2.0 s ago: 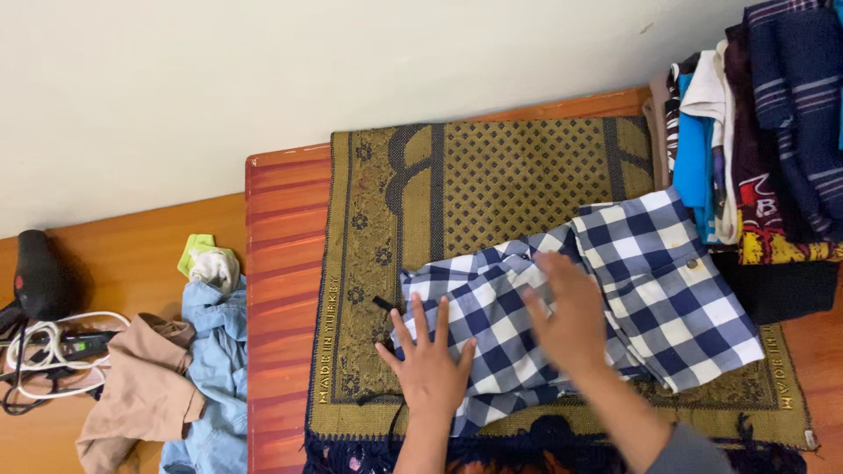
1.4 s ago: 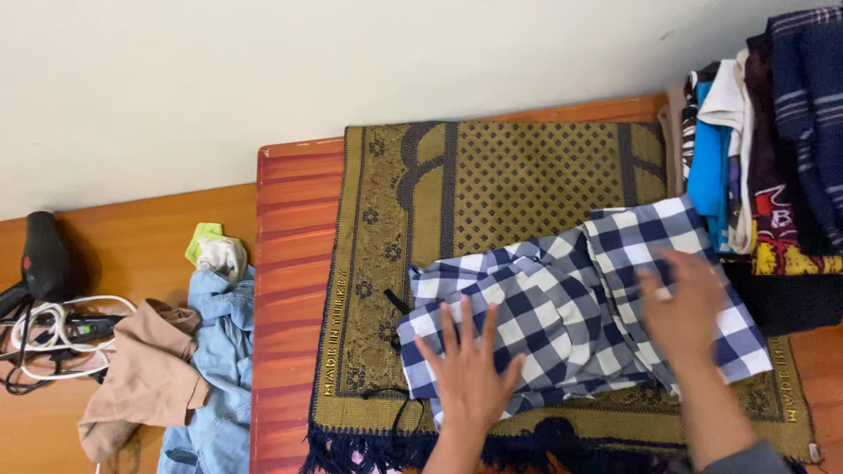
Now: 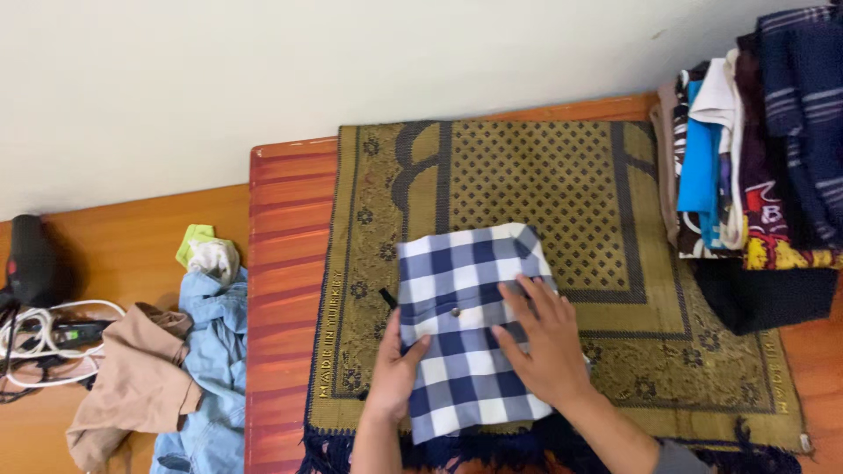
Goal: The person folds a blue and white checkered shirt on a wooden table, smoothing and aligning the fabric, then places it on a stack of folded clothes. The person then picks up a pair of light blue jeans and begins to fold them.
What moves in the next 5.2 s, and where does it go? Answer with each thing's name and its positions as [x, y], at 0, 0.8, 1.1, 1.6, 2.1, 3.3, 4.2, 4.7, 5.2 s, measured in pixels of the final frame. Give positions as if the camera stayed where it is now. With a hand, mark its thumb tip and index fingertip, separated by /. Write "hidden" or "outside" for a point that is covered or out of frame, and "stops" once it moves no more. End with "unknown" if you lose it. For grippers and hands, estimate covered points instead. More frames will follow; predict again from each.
blue and white checkered shirt: [477, 332] [473, 331] [489, 330] [515, 295] [461, 341] [476, 345] stops
left hand: [430, 338]/[414, 303] [476, 324]/[436, 285] [478, 329]/[441, 289] [492, 322]/[452, 287] [374, 305]/[412, 292] [406, 333]/[397, 306] [409, 321]/[401, 326] [405, 334]/[387, 286] [476, 331]/[449, 290]
right hand: [494, 331]/[500, 288] [508, 305]/[541, 269] [531, 321]/[536, 295] [562, 298]/[562, 267] [482, 407]/[421, 387] [519, 318]/[553, 283] [539, 306]/[532, 309] [530, 300]/[543, 262] [487, 319]/[489, 280]

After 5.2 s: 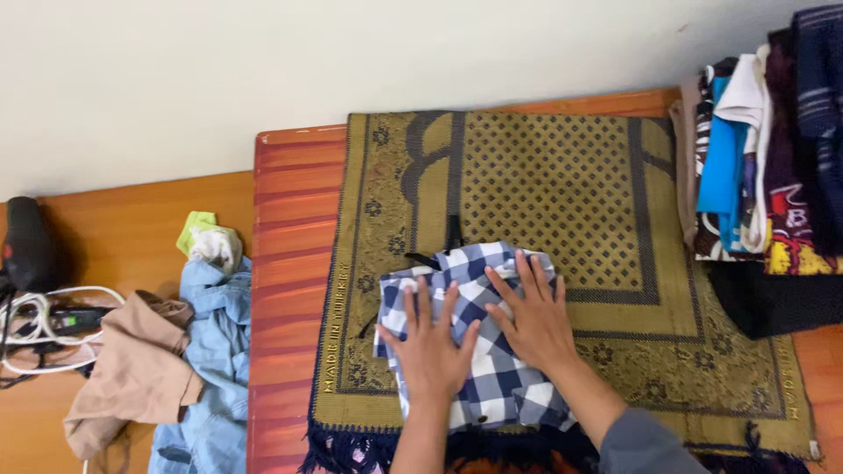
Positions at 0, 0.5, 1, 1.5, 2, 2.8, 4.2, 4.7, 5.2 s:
blue and white checkered shirt: [477, 340] [472, 334] [472, 338] [476, 341] [549, 332] [688, 317] outside outside outside
left hand: [479, 322]/[451, 281] [430, 328]/[366, 306] [425, 353]/[369, 344] [425, 342]/[415, 338] [481, 328]/[478, 315] [587, 310]/[574, 307] outside outside outside
right hand: [489, 310]/[491, 271] [524, 301]/[556, 266] [524, 328]/[548, 315] [536, 332]/[537, 327] [617, 327]/[609, 307] [746, 309]/[707, 284] outside outside outside

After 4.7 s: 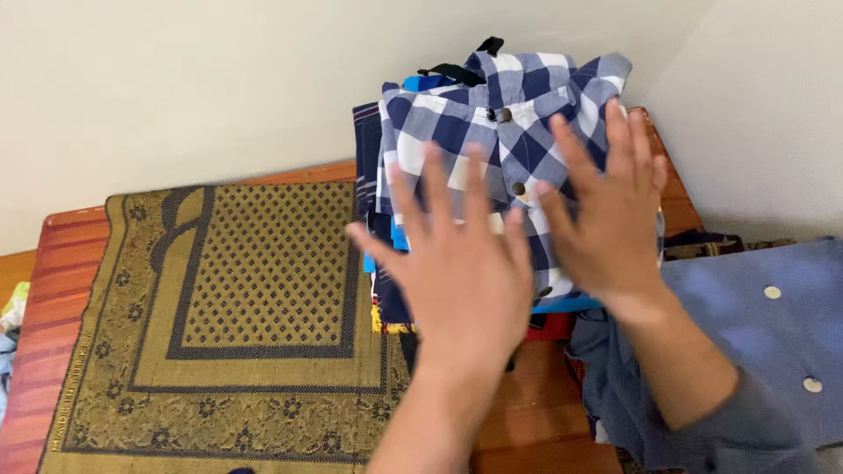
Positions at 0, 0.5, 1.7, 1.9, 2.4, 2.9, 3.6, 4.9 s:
blue and white checkered shirt: [507, 178] [512, 191] [513, 189] [521, 187] [526, 184] [547, 157] stops
light blue jeans: [5, 362] [5, 362] [5, 362] [5, 362] [5, 362] [5, 362] [5, 362] [29, 446]
left hand: [510, 221]/[465, 163] [505, 229]/[470, 170] [504, 263]/[460, 209] [494, 262]/[452, 211] [488, 262]/[449, 213] [340, 304]/[338, 296] [111, 426]/[103, 415] [3, 471]/outside
right hand: [540, 187]/[559, 126] [497, 220]/[530, 146] [502, 238]/[522, 185] [500, 234]/[519, 185] [493, 240]/[515, 183] [356, 341]/[339, 324] [135, 419]/[131, 392] outside

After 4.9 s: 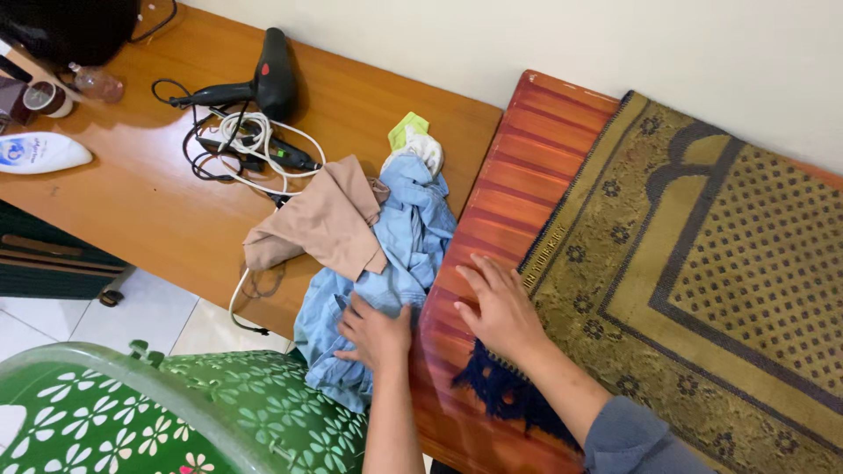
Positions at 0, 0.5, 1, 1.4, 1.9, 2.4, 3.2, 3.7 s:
light blue jeans: [382, 283] [384, 239] [627, 275] [799, 331] [783, 363] [772, 358] [763, 346] [756, 341]
left hand: [408, 309]/[353, 297] [431, 263]/[392, 251] [780, 383]/[832, 336] [645, 351]/[639, 260] [619, 353]/[623, 293] [613, 344]/[616, 302] stops
right hand: [460, 304]/[463, 265] [453, 307]/[464, 243] [640, 286]/[644, 261] outside outside [796, 423]/outside [826, 432]/outside [818, 432]/outside

